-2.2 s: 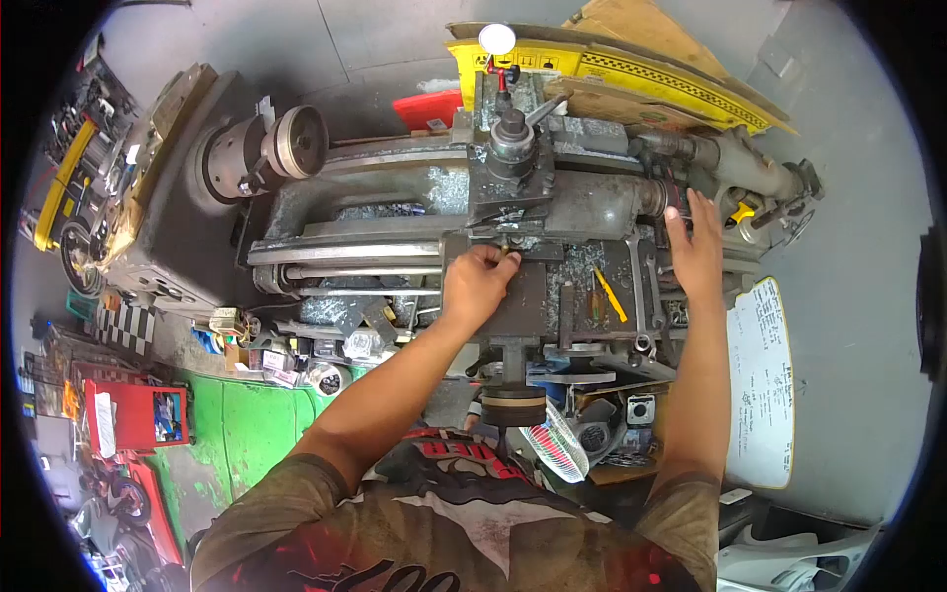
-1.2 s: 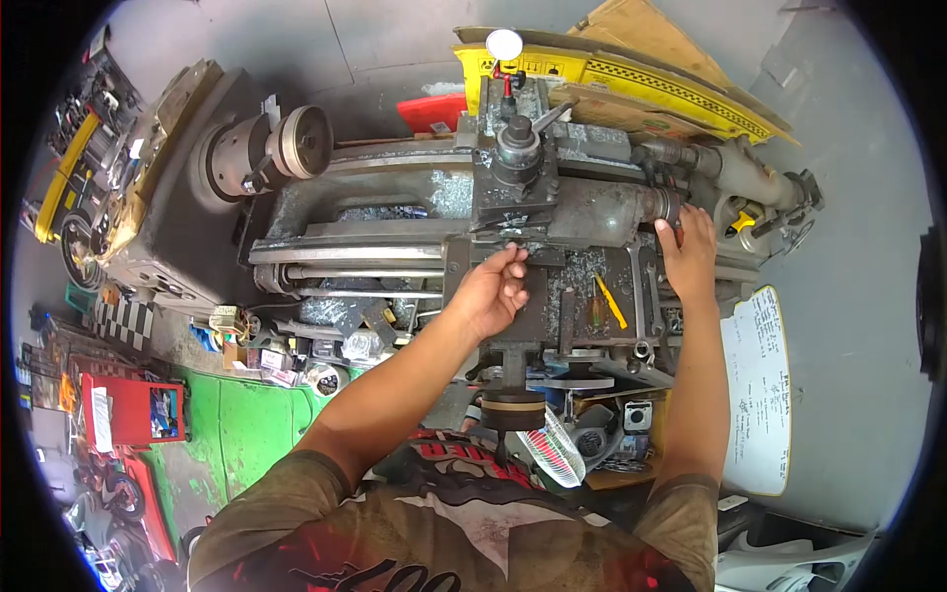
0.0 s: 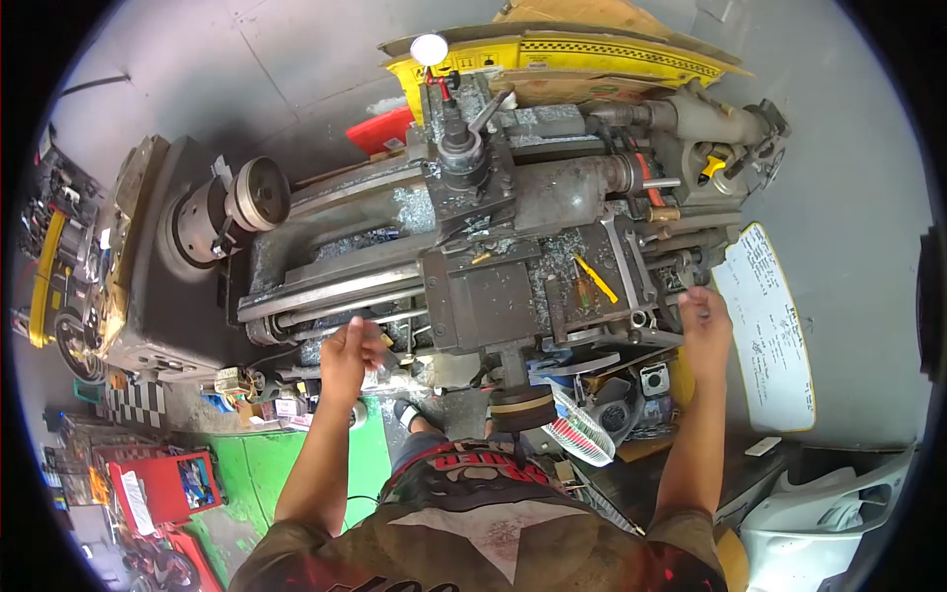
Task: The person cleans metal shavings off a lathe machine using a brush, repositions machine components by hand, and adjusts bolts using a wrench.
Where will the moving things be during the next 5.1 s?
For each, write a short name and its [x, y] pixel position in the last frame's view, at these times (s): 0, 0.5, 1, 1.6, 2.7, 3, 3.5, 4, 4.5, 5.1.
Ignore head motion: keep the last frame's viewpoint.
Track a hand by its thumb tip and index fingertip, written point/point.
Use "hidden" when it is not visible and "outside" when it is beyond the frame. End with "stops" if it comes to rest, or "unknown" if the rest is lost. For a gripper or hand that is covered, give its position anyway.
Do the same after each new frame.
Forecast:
left hand: [373, 340]/[375, 333] [365, 353]/[371, 355] [318, 378]/[329, 368] [281, 365]/[293, 359] [284, 356]/[291, 348] [293, 327]/[303, 319] [403, 94]/[428, 116] [406, 100]/[424, 126] [375, 217]/[380, 190] [452, 224]/[441, 145]
right hand: [685, 301]/[690, 292] [621, 234]/[621, 228] [486, 30]/[468, 38] [504, 130]/[486, 142] [449, 215]/[509, 149] [603, 269]/[617, 264] [497, 272]/[565, 206] [462, 225]/[486, 142] [488, 222]/[483, 141] [516, 118]/[491, 96]

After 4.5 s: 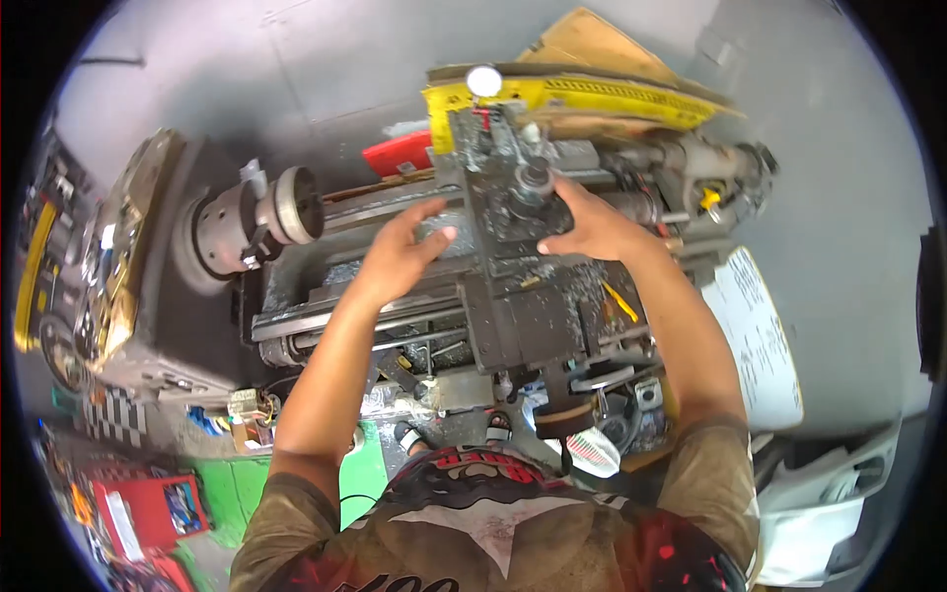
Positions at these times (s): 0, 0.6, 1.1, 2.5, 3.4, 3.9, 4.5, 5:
steel combination wrench: hidden hidden hidden [649, 283] [669, 281] [430, 236] [453, 189] [451, 194]
left hand: [451, 238]/[446, 212] [515, 249]/[506, 175] [526, 322]/[503, 283] [383, 286]/[395, 279] [325, 362]/[328, 318] [318, 385]/[326, 351] [282, 422]/[286, 394] [287, 436]/[292, 409]
right hand: [552, 249]/[545, 176] [576, 159]/[554, 136] [644, 280]/[637, 275] [653, 314]/[659, 310] [674, 310]/[673, 311] [412, 226]/[395, 246] [445, 168]/[426, 171] [481, 193]/[443, 186]

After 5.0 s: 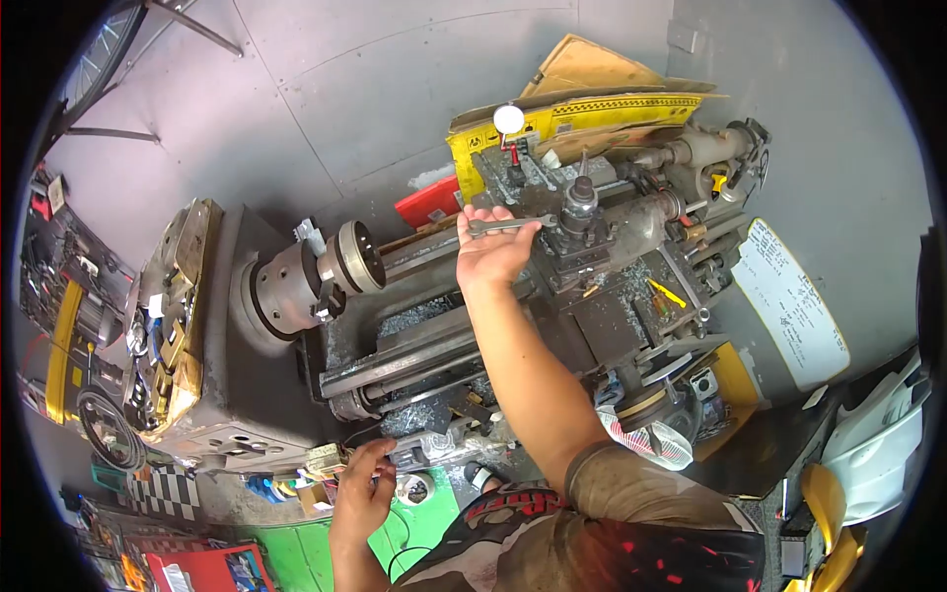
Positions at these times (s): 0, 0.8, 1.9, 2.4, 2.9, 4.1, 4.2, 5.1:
steel combination wrench: [509, 223] [554, 261] [618, 269] [613, 264] [618, 263] [635, 235] [634, 234] [657, 236]
left hand: [390, 475]/[393, 446] [430, 403]/[443, 377] [519, 311]/[519, 299] [590, 153]/[589, 153] [602, 159]/[604, 164] [607, 165]/[614, 168] [605, 165]/[612, 169] [599, 116]/[585, 113]
right hand: [536, 217]/[504, 217] [567, 240]/[545, 262] [615, 257]/[610, 281] [616, 263]/[605, 275] [617, 251]/[614, 266] [647, 263]/[642, 255] [648, 262]/[643, 255] [663, 238]/[660, 246]

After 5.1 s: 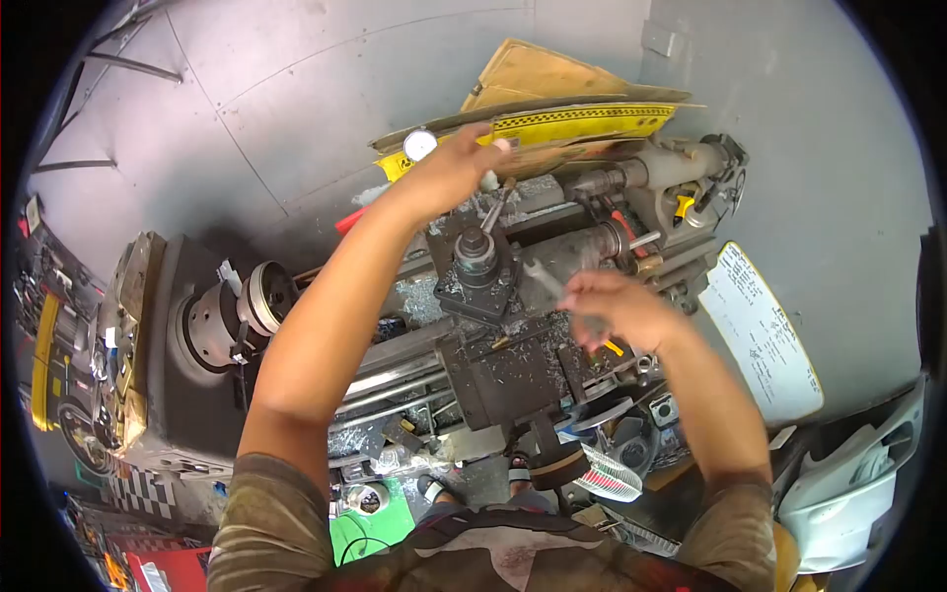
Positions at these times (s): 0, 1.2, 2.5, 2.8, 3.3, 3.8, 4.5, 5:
dark lathe cutting tool bar: hidden [529, 340] [522, 334] [521, 347] [419, 380] [359, 375] [331, 361] [336, 357]
small metal shim: hidden hidden hidden hidden [510, 299] [499, 340] [371, 313] [388, 319]
left hand: [496, 148]/[489, 141] [490, 378]/[476, 380] [506, 327]/[514, 336] [504, 348]/[513, 356] [405, 396]/[418, 404] [349, 379]/[362, 387] [329, 372]/[325, 374] [336, 371]/[327, 367]
right hand: [570, 302]/[568, 310] [662, 336]/[655, 316] [506, 279]/[508, 267] [527, 276]/[519, 261] [521, 303]/[518, 285] [501, 353]/[508, 347] [384, 336]/[382, 328] [393, 343]/[395, 335]

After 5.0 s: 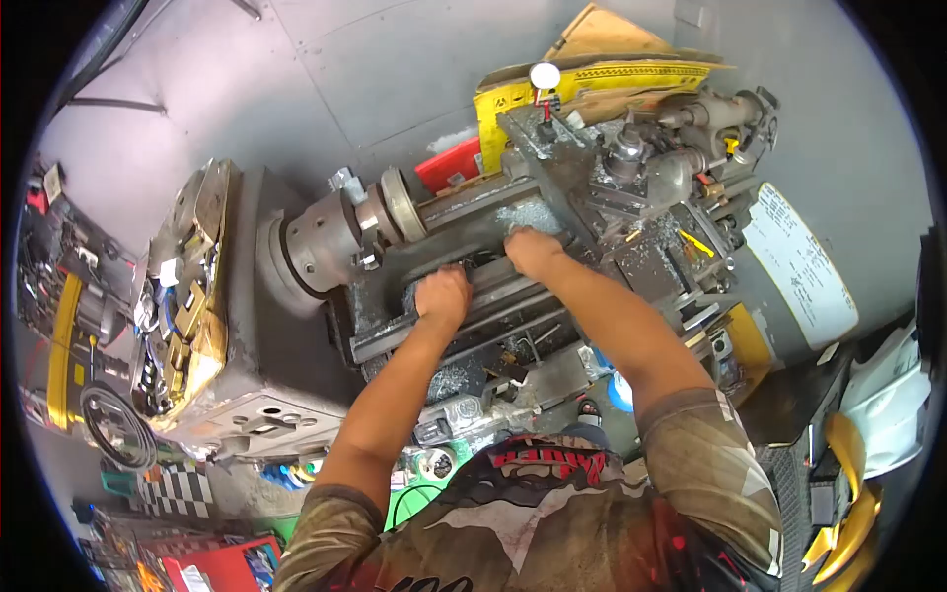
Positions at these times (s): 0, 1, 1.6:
dark lathe cutting tool bar: [465, 268] [756, 373] [804, 442]
small metal shim: [512, 231] [787, 424] [807, 481]
left hand: [462, 285]/[450, 283] [733, 366]/[725, 377] [801, 439]/[794, 444]
right hand: [519, 253]/[518, 247] [780, 433]/[786, 430] [805, 482]/[807, 487]

